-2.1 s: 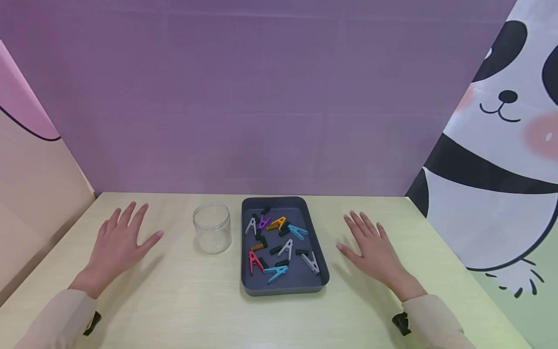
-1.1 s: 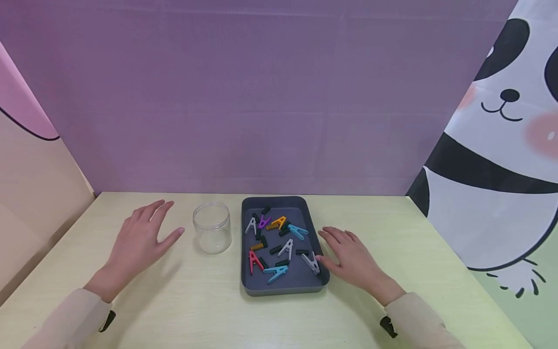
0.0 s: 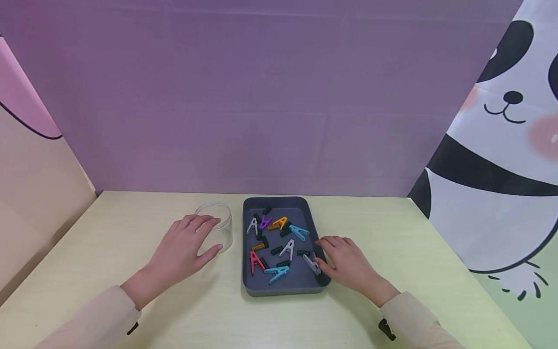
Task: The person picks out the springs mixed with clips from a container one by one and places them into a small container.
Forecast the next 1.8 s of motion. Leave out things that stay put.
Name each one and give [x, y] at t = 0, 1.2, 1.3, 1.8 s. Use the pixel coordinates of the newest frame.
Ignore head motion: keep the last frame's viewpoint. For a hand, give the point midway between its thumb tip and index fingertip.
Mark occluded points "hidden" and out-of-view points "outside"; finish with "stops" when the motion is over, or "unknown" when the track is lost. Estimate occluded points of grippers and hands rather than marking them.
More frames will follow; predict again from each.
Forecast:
left hand: [233, 231] [264, 245] [266, 247] [270, 245]

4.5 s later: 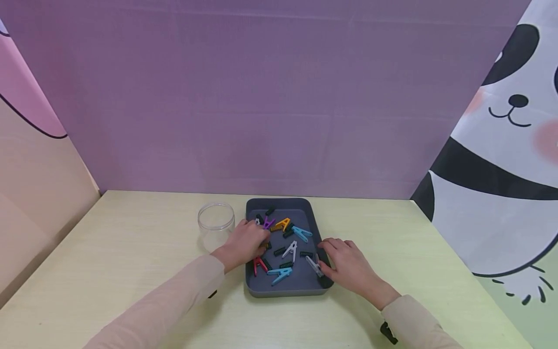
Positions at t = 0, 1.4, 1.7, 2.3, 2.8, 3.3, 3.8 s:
gold spring: hidden [240, 210] [229, 205] [215, 211] [215, 214] [217, 218] hidden

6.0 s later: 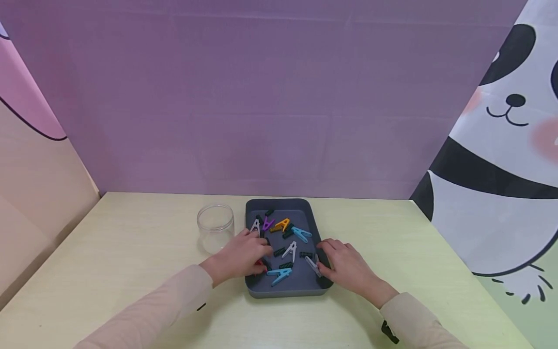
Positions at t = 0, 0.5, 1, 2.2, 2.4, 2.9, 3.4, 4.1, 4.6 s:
black spring: [267, 265] [267, 265] [267, 265] [269, 265] [269, 266] [269, 267] [271, 267] [269, 256] [253, 235]
left hand: [280, 259] [281, 262] [280, 262] [282, 265] [283, 265] [283, 266] [284, 266] [283, 254] [269, 235]

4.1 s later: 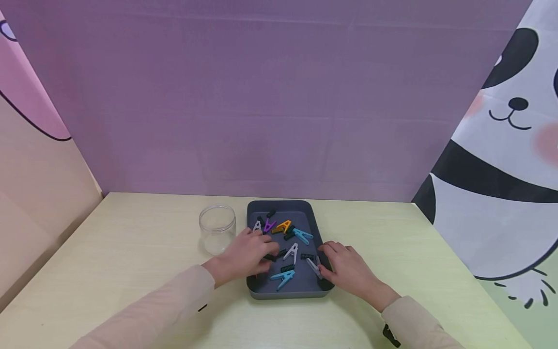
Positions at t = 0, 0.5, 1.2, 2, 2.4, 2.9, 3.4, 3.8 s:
black spring: [271, 258] [255, 237] [226, 210] [219, 216] [213, 246] stops
left hand: [285, 255] [271, 236] [240, 211] [233, 215] [235, 215] [237, 213] [246, 209] [258, 216]

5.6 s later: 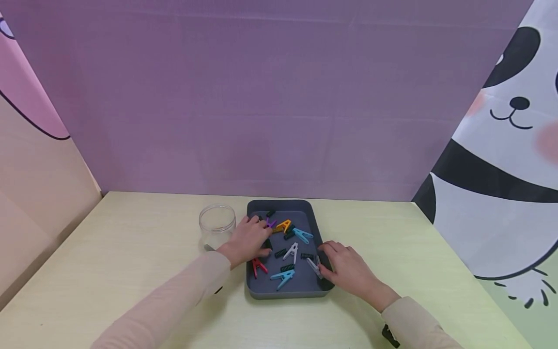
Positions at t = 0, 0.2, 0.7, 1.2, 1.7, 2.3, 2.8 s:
black spring: [269, 244] [269, 244] [269, 244] [268, 244] [269, 243] [266, 235] [258, 226]
left hand: [282, 240] [282, 240] [282, 240] [281, 240] [283, 238] [279, 233] [271, 226]

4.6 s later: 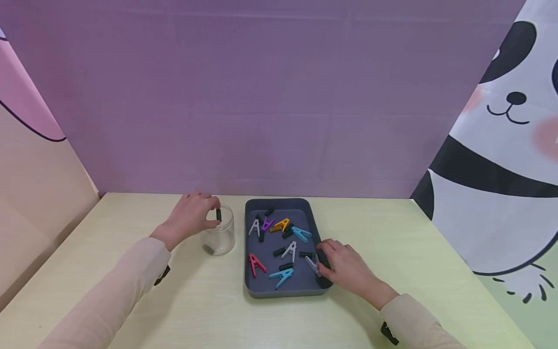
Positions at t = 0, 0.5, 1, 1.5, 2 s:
black spring: [219, 214] [230, 240] [230, 240] [230, 240] hidden
left hand: [232, 215] [231, 215] [234, 211] [251, 213] [264, 223]

